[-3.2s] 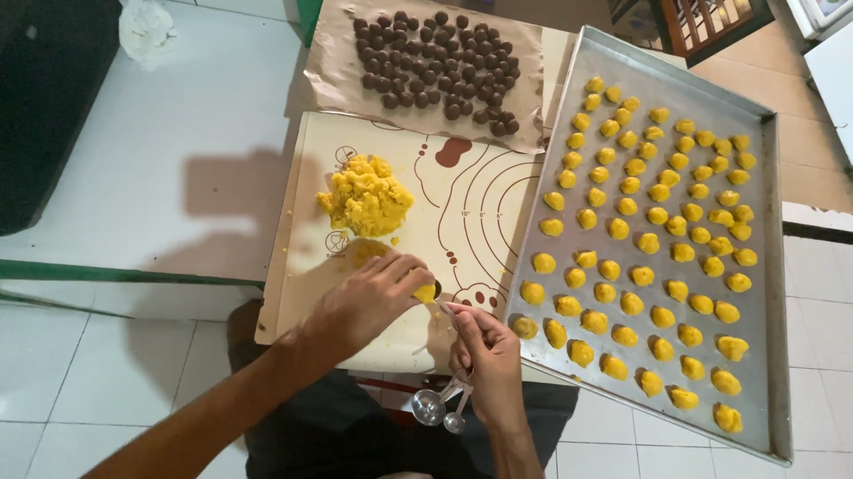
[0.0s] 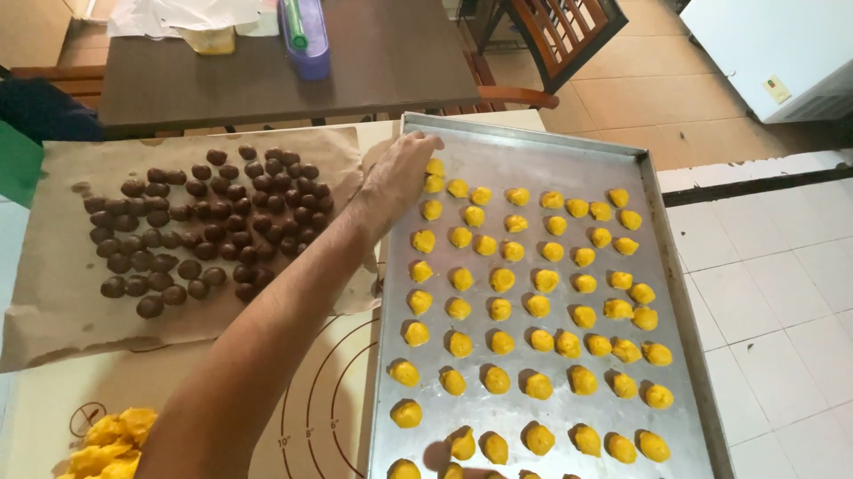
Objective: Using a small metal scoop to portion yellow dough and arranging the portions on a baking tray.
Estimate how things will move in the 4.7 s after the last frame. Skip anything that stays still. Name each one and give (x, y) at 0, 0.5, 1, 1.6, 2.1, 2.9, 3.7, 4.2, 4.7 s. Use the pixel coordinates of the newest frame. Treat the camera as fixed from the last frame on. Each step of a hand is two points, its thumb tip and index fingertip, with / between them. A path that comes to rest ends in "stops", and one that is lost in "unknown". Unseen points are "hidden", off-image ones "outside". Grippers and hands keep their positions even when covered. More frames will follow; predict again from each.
left hand: (431, 166)/(444, 152) (436, 192)/(438, 164) (274, 429)/(283, 396) outside outside outside outside outside outside

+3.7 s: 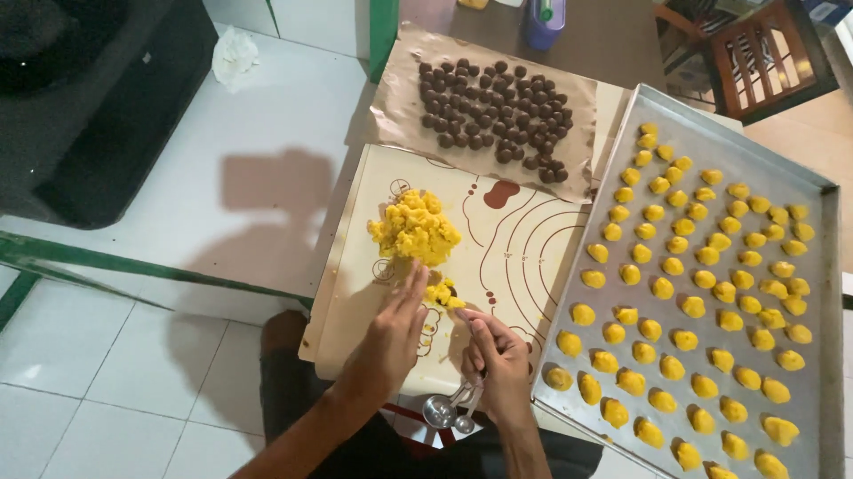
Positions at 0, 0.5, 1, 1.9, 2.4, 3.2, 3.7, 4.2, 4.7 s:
left hand: (426, 316)/(421, 266) (422, 317)/(457, 275) (443, 317)/(456, 276) (440, 314)/(446, 272) (440, 321)/(445, 276) (439, 321)/(444, 272) (435, 321)/(446, 284) (462, 326)/(466, 289) (461, 312)/(455, 313)

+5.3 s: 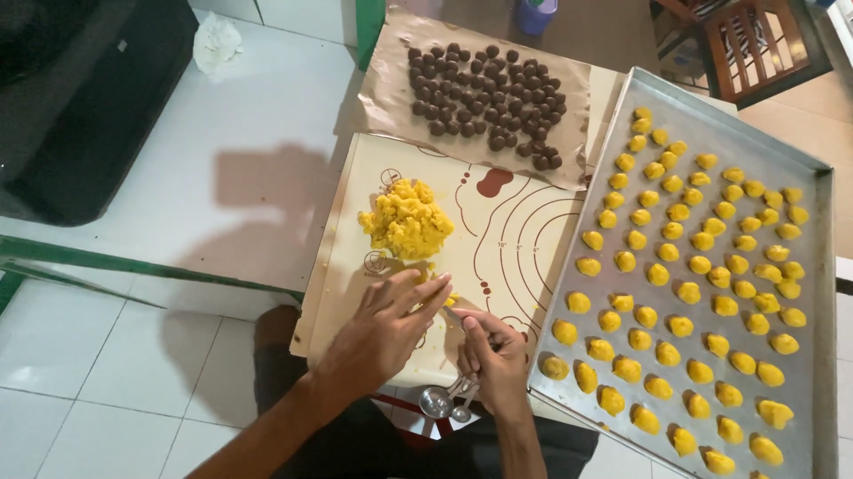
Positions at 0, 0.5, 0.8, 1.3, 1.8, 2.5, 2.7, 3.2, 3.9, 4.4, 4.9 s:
left hand: (421, 323)/(447, 284) (424, 326)/(423, 269) (423, 338)/(426, 294) (451, 321)/(460, 297) (453, 314)/(428, 325) (437, 306)/(449, 278) (426, 313)/(442, 279) (430, 326)/(434, 271) (434, 322)/(439, 277) (437, 331)/(450, 284) (427, 331)/(438, 284)

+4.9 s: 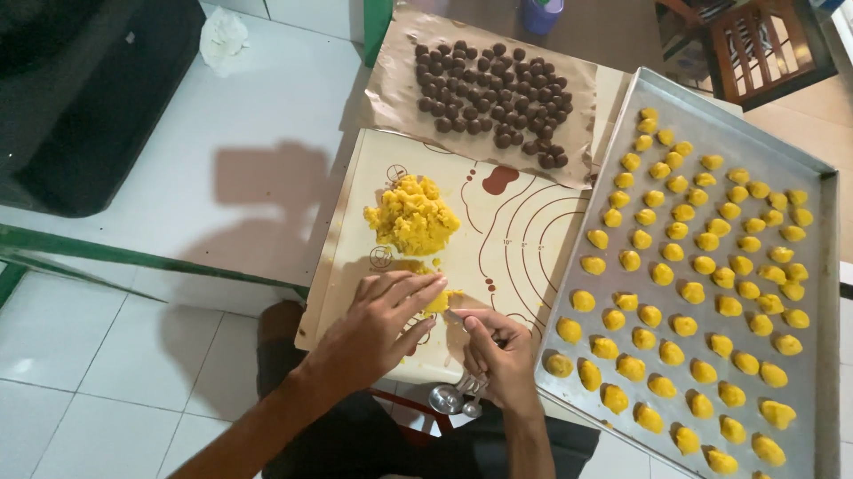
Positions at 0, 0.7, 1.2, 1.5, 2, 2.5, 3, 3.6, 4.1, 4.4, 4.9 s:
left hand: (433, 327)/(445, 280) (422, 312)/(458, 294) (433, 330)/(456, 298) (425, 318)/(448, 304) (444, 318)/(440, 294) (435, 318)/(440, 295) (432, 322)/(448, 296) (411, 310)/(437, 295) (422, 311)/(437, 303) (416, 306)/(433, 301) (429, 312)/(442, 301)
right hand: (468, 321)/(451, 315) (463, 323)/(446, 320) (464, 321)/(446, 317) (462, 323)/(445, 318) (465, 323)/(447, 318) (460, 325)/(444, 320) (459, 326)/(443, 322) (456, 326)/(439, 323) (453, 327)/(438, 325) (452, 329)/(436, 325) (459, 322)/(442, 314)

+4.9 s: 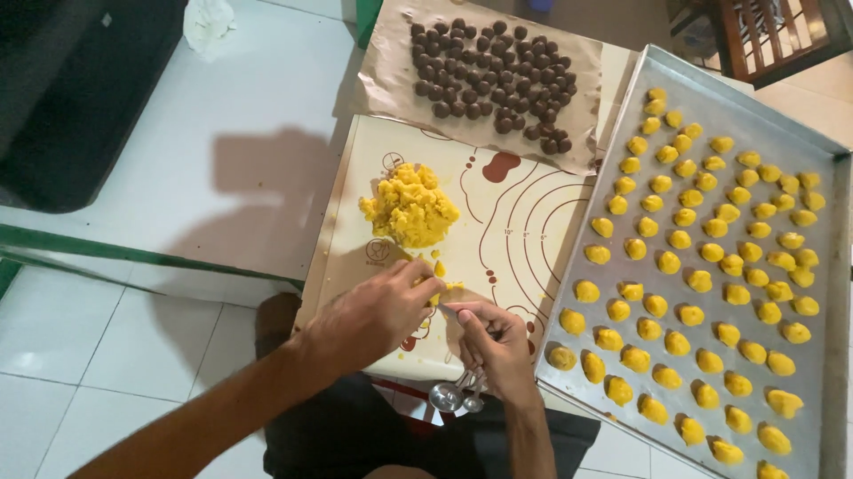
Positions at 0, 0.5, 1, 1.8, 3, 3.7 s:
metal measuring spoon set: (465, 379) (465, 378) (465, 378) (467, 378) (542, 448) outside
yellow dough portion: (433, 299) (434, 297) (435, 294) (431, 294) (505, 340) (626, 388)
left hand: (429, 305)/(443, 293) (420, 307)/(448, 291) (424, 310)/(444, 274) (435, 313)/(441, 267) (511, 358)/(523, 333) (628, 408)/(658, 387)
right hand: (460, 315)/(443, 307) (467, 312)/(448, 306) (467, 312)/(449, 306) (467, 313)/(449, 306) (546, 366)/(521, 357) (652, 427)/(624, 411)

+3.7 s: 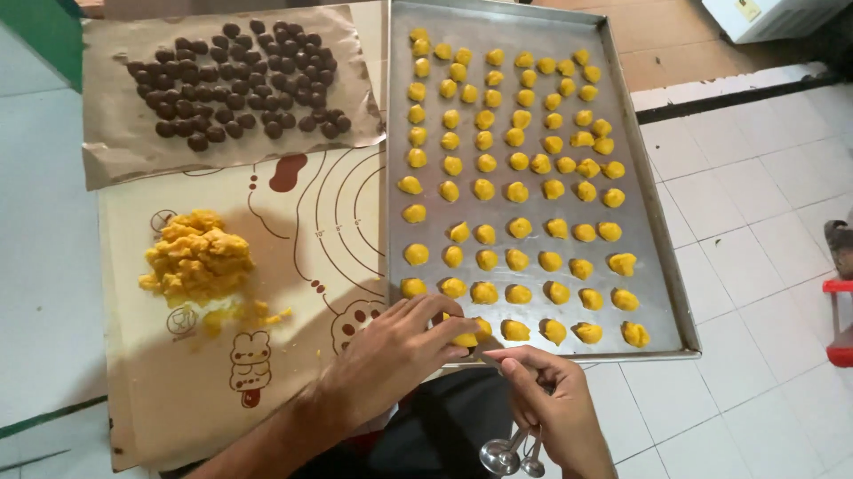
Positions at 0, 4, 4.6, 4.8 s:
metal measuring spoon set: (518, 435) hidden (354, 429) (332, 420)
yellow dough portion: (464, 338) (449, 44) stops
left hand: (465, 358)/(477, 327) (310, 210)/(311, 189) (181, 319)/(118, 289) (196, 310)/(145, 265)

